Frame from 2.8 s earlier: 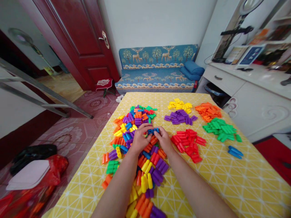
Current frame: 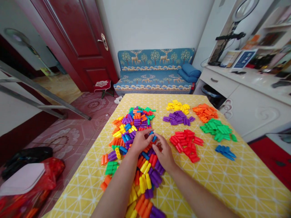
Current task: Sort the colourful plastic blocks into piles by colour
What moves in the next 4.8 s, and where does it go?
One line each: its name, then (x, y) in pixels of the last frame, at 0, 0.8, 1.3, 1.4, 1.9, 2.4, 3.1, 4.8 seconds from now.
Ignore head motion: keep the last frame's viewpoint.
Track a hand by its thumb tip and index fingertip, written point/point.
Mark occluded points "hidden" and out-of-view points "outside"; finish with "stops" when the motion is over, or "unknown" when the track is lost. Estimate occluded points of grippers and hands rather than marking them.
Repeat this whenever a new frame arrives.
blue plastic block: (153, 136) (159, 137) (157, 138) (158, 139) (159, 139) (160, 140) (222, 153) hidden
left hand: (153, 135)/(154, 131) (157, 138)/(157, 135) (158, 139)/(155, 140) (158, 140)/(156, 141) (157, 138)/(156, 141) stops
right hand: (154, 145)/(154, 135) (161, 139)/(161, 141) (156, 143)/(159, 134) (155, 143)/(159, 134) (157, 142)/(159, 136) (160, 142)/(161, 136) (219, 151)/(218, 147) unknown

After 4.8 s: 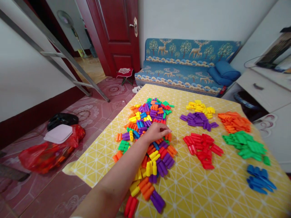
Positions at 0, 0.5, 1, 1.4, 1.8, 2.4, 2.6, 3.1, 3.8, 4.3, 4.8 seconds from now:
heap of mixed-colour blocks: (146, 142) (146, 142) (146, 142) (147, 143) (146, 145) (148, 144) (147, 142) (147, 129) stops
left hand: (172, 131)/(169, 134) (172, 131)/(169, 134) (172, 129)/(168, 133) (152, 107)/(160, 114) (149, 101)/(156, 102) outside/(132, 179) (136, 210)/(132, 169) (150, 153)/(148, 132) (158, 124)/(158, 123) (161, 131)/(161, 126) (162, 131)/(162, 130)

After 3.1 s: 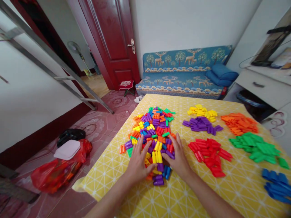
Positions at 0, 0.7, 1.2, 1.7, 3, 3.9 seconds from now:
purple plastic block: hidden hidden hidden (167, 141) (171, 142) (179, 150)
left hand: (156, 163)/(152, 142) (161, 133)/(161, 132) (164, 140)/(164, 135) (165, 140)/(165, 139) stops
right hand: (164, 152)/(170, 136) (171, 140)/(170, 131) (166, 142)/(165, 140) (172, 139)/(171, 143) (172, 141)/(170, 138) (178, 156)/(175, 148)

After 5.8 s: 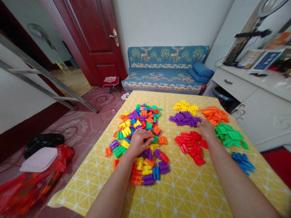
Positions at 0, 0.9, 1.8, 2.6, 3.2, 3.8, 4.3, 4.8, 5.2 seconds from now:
orange plastic block: (163, 140) (162, 144) (223, 113) hidden hidden hidden hidden hidden hidden
orange plastic block: (157, 130) (157, 130) (157, 130) (157, 130) (163, 133) (216, 111) (218, 112) hidden hidden
right hand: (198, 123)/(197, 119) (161, 147)/(157, 141) (217, 111)/(223, 113) (170, 130)/(165, 123) (162, 134)/(161, 131) (212, 108)/(213, 109) (218, 111)/(219, 111) (178, 127)/(175, 123) (162, 140)/(158, 137)

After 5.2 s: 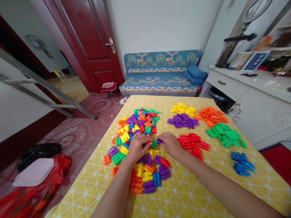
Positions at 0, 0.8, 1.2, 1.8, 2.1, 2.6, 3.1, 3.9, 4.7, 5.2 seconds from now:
purple plastic block: (160, 140) (170, 120) (172, 120) hidden hidden hidden hidden hidden hidden hidden
orange plastic block: hidden (148, 124) (148, 124) (173, 120) (203, 114) (202, 113) hidden hidden hidden hidden
right hand: (161, 144)/(157, 140) (169, 116)/(168, 118) (151, 129)/(144, 127) (176, 119)/(175, 116) (203, 114)/(202, 112) (205, 113)/(203, 111) (202, 119)/(195, 117) (165, 123)/(160, 122) (162, 134)/(158, 128) (157, 130)/(155, 129)

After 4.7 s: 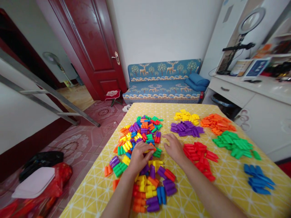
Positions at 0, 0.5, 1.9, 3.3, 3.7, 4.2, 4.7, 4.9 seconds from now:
red plastic block: (157, 139) (162, 137) (174, 143) hidden hidden hidden hidden hidden
blue plastic block: hidden hidden hidden (154, 144) (160, 152) (160, 155) (191, 150) (232, 159)
left hand: (154, 151)/(156, 150) (154, 151)/(155, 146) (153, 151)/(153, 157) (152, 146)/(156, 143) (158, 154)/(161, 151) (157, 154)/(158, 153) stops
right hand: (165, 143)/(161, 137) (160, 139)/(158, 137) (179, 145)/(178, 140) (162, 156)/(159, 147) (161, 154)/(160, 147) (161, 156)/(160, 149) (195, 151)/(194, 145) (229, 156)/(231, 153)

